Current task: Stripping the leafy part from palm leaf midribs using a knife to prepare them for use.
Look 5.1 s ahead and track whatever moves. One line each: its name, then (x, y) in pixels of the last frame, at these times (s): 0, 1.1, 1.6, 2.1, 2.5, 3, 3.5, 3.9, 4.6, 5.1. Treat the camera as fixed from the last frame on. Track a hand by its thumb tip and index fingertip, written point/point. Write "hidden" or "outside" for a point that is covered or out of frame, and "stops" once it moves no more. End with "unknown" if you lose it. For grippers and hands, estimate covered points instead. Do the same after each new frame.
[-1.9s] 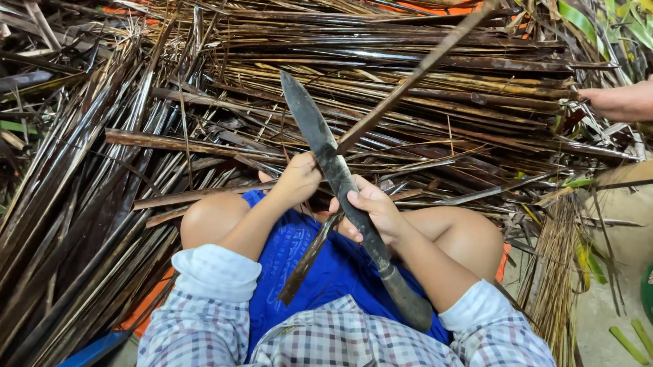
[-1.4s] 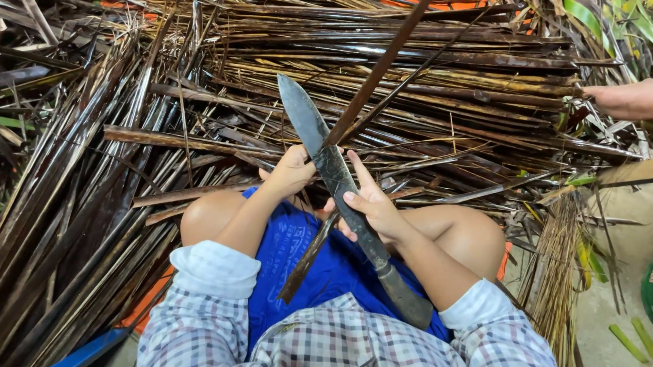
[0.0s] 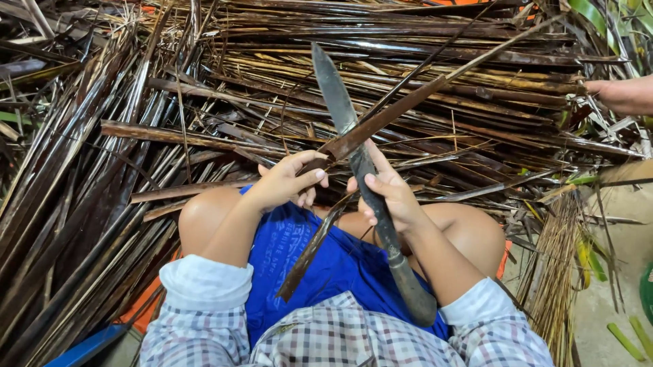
large dark knife: (367, 183) (371, 186) (349, 207) (354, 200) (369, 187) (410, 160) (437, 152) (445, 150) (390, 163) (359, 179)
long palm leaflet with tan midrib: (408, 104) (407, 97) (395, 99) (399, 103) (386, 115) (337, 165) (337, 201) (337, 200) (369, 136) (372, 143)
long brown leaf strip: hidden hidden hidden hidden (307, 173) (280, 167) (255, 160) (142, 193) hidden hidden
left hand: (323, 173)/(333, 160) (327, 177)/(335, 162) (321, 178)/(329, 165) (313, 171)/(316, 179) (279, 192)/(281, 205) (186, 214)/(159, 228) (102, 214)/(109, 230) (65, 229)/(77, 235) (313, 151)/(316, 142) (348, 154)/(351, 141)
right hand: (366, 178)/(366, 139) (370, 180)/(361, 146) (344, 199)/(340, 158) (348, 188)/(347, 149) (364, 169)/(366, 135) (409, 143)/(416, 109) (438, 135)/(451, 104) (449, 131)/(467, 103) (390, 170)/(409, 125) (361, 189)/(367, 139)

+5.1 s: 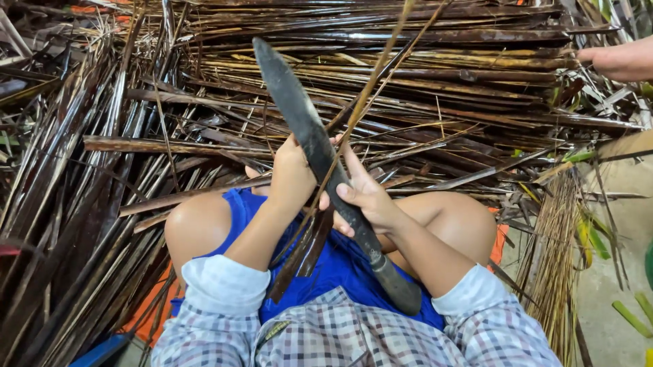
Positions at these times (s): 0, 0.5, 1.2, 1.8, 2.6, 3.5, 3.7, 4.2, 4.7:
large dark knife: (335, 178) (331, 184) (340, 184) (348, 188) (342, 189) (359, 189) (361, 189) (340, 195) (360, 181)
long palm leaflet with tan midrib: (345, 141) (335, 146) (344, 148) (374, 156) (371, 150) (378, 151) (382, 151) (363, 150) (377, 144)
left hand: (325, 153)/(326, 139) (327, 148)/(322, 143) (325, 150)/(330, 155) (318, 156)/(323, 164) (331, 154)/(330, 149) (330, 162)/(331, 159) (328, 159)/(330, 155) (327, 158)/(327, 155) (323, 164)/(325, 167)
right hand: (336, 188)/(341, 136) (331, 189)/(334, 138) (340, 186)/(337, 140) (352, 191)/(339, 146) (344, 196)/(336, 145) (358, 185)/(345, 156) (361, 183)/(348, 156) (340, 195)/(334, 148) (358, 179)/(358, 134)

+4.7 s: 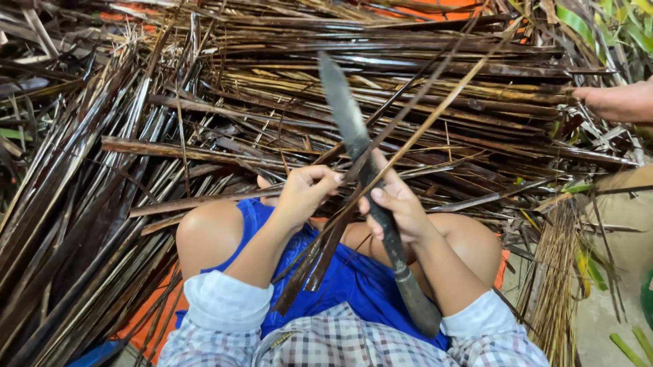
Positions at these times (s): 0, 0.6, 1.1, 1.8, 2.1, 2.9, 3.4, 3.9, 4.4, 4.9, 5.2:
large dark knife: (374, 196) (369, 196) (360, 199) (356, 202) (363, 197) (434, 171) (450, 166) (449, 163) (443, 169) (404, 173) (388, 180)
long palm leaflet with tan midrib: (393, 161) (396, 165) (387, 167) (395, 167) (398, 170) (348, 210) (344, 224) (342, 221) (328, 224) (394, 180) (371, 181)
thin brown leaf strip: (398, 117) (399, 131) (356, 170) (364, 166) (366, 167) (347, 167) (301, 178) (142, 189) hidden hidden hidden
left hand: (340, 177)/(341, 180) (346, 179)/(349, 170) (337, 178)/(337, 188) (341, 182)/(352, 177) (338, 184)/(344, 184) (271, 199)/(282, 199) (203, 214)/(218, 208) (73, 212)/(86, 205) (99, 166)/(108, 155) (348, 132)/(346, 128) (368, 162)/(363, 143)
right hand: (374, 194)/(375, 151) (370, 204)/(372, 154) (364, 210)/(366, 159) (358, 216)/(360, 161) (366, 207)/(369, 155) (437, 158)/(443, 128) (454, 156)/(459, 120) (452, 147)/(463, 116) (445, 144)/(453, 123) (406, 183)/(394, 146) (391, 185)/(390, 142)

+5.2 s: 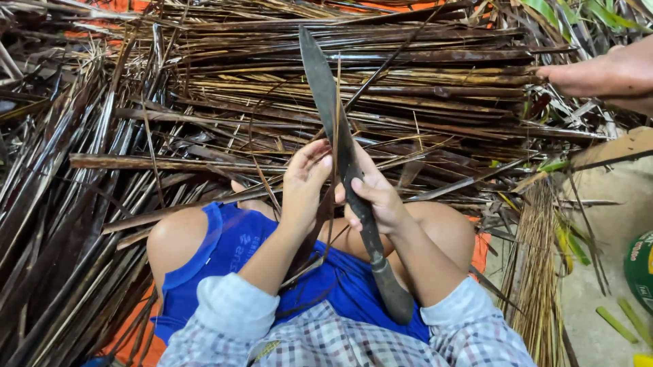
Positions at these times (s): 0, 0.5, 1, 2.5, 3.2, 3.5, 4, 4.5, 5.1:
large dark knife: (351, 176) (358, 176) (367, 174) (322, 192) (320, 192) (308, 200) (305, 200) (342, 217) (337, 233)
long palm leaflet with tan midrib: (335, 178) (336, 259) (302, 313) stops
left hand: (329, 160)/(324, 142) (331, 250)/(351, 227) (304, 181)/(293, 152) (312, 179)/(325, 170) (287, 183)/(297, 178) (285, 188)/(295, 185) (287, 187)/(299, 190) (266, 182)/(276, 178) (342, 232)/(338, 234)
right hand: (353, 181)/(350, 138) (360, 179)/(358, 137) (367, 170)/(363, 136) (324, 214)/(330, 162) (327, 217)/(317, 198) (315, 226)/(301, 201) (313, 225)/(299, 205) (325, 192)/(323, 184) (373, 228)/(367, 220)

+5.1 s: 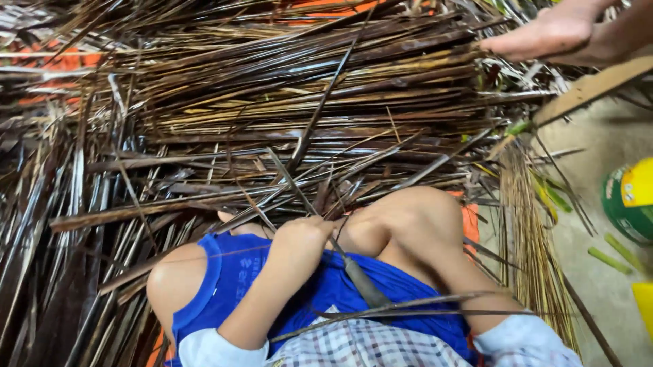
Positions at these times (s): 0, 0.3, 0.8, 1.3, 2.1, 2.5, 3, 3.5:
dark brown tapered palm leaflet: (322, 102) (322, 102) (322, 102) (322, 102) (314, 113) (253, 162) (13, 249) outside
left hand: (330, 232)/(327, 236) (272, 218)/(280, 209) (329, 250)/(327, 243) (264, 236)/(286, 238) (251, 183)/(235, 161) (278, 171)/(256, 149) (50, 240)/(5, 246) outside
right hand: (360, 222)/(353, 216) (534, 237)/(531, 232) (561, 355)/(567, 360) (440, 162)/(443, 144) (307, 143)/(306, 125) (279, 157)/(273, 135) (301, 211)/(306, 198) (314, 241)/(302, 220)

